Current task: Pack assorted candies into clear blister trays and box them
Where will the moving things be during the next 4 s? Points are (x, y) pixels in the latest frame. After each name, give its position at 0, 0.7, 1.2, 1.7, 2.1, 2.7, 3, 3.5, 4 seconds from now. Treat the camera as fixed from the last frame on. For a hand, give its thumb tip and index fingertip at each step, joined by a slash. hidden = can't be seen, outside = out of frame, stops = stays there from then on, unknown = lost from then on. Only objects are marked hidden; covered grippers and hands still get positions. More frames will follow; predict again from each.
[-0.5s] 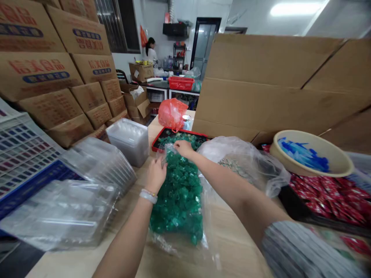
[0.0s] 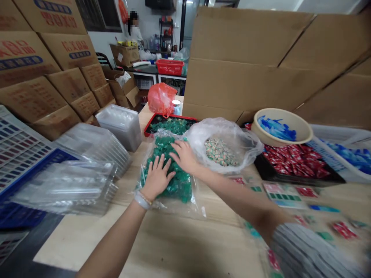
clear bag of green candies: (168, 171) (176, 172) (177, 181) (177, 181) (164, 173) (165, 164) stops
tall stack of clear blister trays: (72, 188) (72, 188) (72, 188) (72, 188) (72, 188) (72, 188) (78, 195) (78, 191) (78, 196)
left hand: (174, 171)/(170, 158) (161, 173)/(161, 160) (258, 228)/(261, 218) (155, 214)/(144, 203) (149, 184)/(128, 189) (57, 245)/(51, 229) (7, 222)/outside (38, 197)/(15, 188) outside/(21, 193)
right hand: (172, 155)/(171, 145) (166, 218)/(174, 191) outside/(256, 256) (204, 226)/(207, 197) (183, 166)/(186, 155) (132, 189)/(130, 166) (78, 213)/(85, 178) (34, 236)/(67, 183) outside/(42, 174)

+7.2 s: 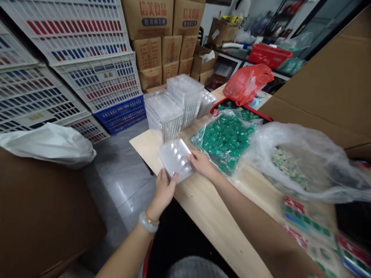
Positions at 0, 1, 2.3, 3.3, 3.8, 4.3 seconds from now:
short stack of clear blister trays: (176, 159) (182, 169) (187, 170) (187, 167) (187, 164) (188, 164)
single clear blister tray: hidden hidden hidden hidden (197, 160) (244, 208)
right hand: (188, 156)/(186, 153) (188, 186)/(184, 165) (193, 181)/(186, 166) (192, 178)/(186, 165) (193, 175)/(190, 174) (232, 219)/(233, 212)

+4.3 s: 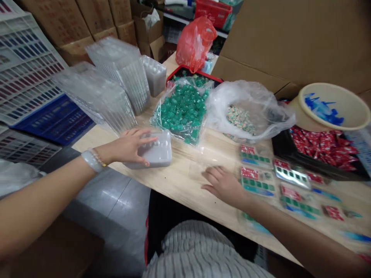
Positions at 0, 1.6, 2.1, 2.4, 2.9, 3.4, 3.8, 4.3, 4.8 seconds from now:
clear bag of green candies: (182, 110) (182, 110) (182, 111) (182, 108) (181, 102) stops
single clear blister tray: (208, 170) (189, 138) hidden hidden hidden hidden hidden hidden hidden
left hand: (149, 163)/(158, 138) (163, 140)/(170, 129) unknown
right hand: (199, 184)/(200, 178) (213, 157)/(209, 160) (210, 118)/(207, 115) unknown

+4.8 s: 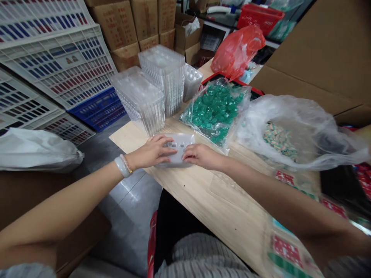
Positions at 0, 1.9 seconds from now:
short stack of clear blister trays: (176, 151) (167, 142)
left hand: (171, 160)/(176, 154) (179, 211)/(179, 207)
right hand: (185, 161)/(184, 162) (232, 236)/(234, 228)

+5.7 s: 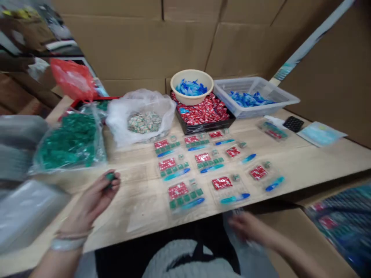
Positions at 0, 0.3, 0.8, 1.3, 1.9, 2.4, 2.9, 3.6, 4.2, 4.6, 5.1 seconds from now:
handful of green candies: (110, 180) (109, 183) (110, 163) (118, 154) (117, 153) (108, 155) (85, 146) (112, 158) (110, 161) (108, 158) (111, 155)
left hand: (115, 178)/(115, 171) (121, 175)/(124, 173) (121, 161)/(121, 160) (127, 156)/(128, 152) (127, 154)/(127, 152) (119, 156)/(121, 152) (95, 144)/(100, 145) (124, 159)/(123, 156) (121, 158)/(122, 156) (120, 158)/(121, 155) (119, 157)/(117, 157)
right hand: (225, 207)/(224, 214) (131, 178)/(124, 173) (135, 152)/(133, 149) (141, 152)/(142, 152) (133, 151)/(134, 150) (123, 145)/(121, 147) (81, 111)/(77, 115) (125, 159)/(122, 157) (129, 150)/(127, 151) (126, 154)/(123, 152) (124, 152)/(125, 155)

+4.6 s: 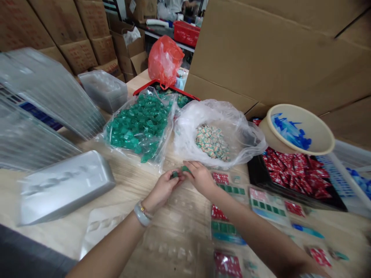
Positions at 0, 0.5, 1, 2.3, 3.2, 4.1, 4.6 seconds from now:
handful of green candies: (176, 175) (181, 174) (187, 170) (180, 168) (191, 173) (191, 174) (186, 173)
left hand: (183, 178)/(183, 173) (186, 180)/(181, 175) (153, 146)/(156, 146) (178, 187)/(182, 186) (187, 185)/(188, 187) (187, 188)/(188, 190) (183, 195)/(184, 197)
right hand: (185, 171)/(181, 165) (188, 172)/(187, 175) (171, 140)/(166, 138) (180, 171)/(176, 168) (193, 174)/(189, 168) (192, 176)/(187, 172) (184, 173)/(182, 171)

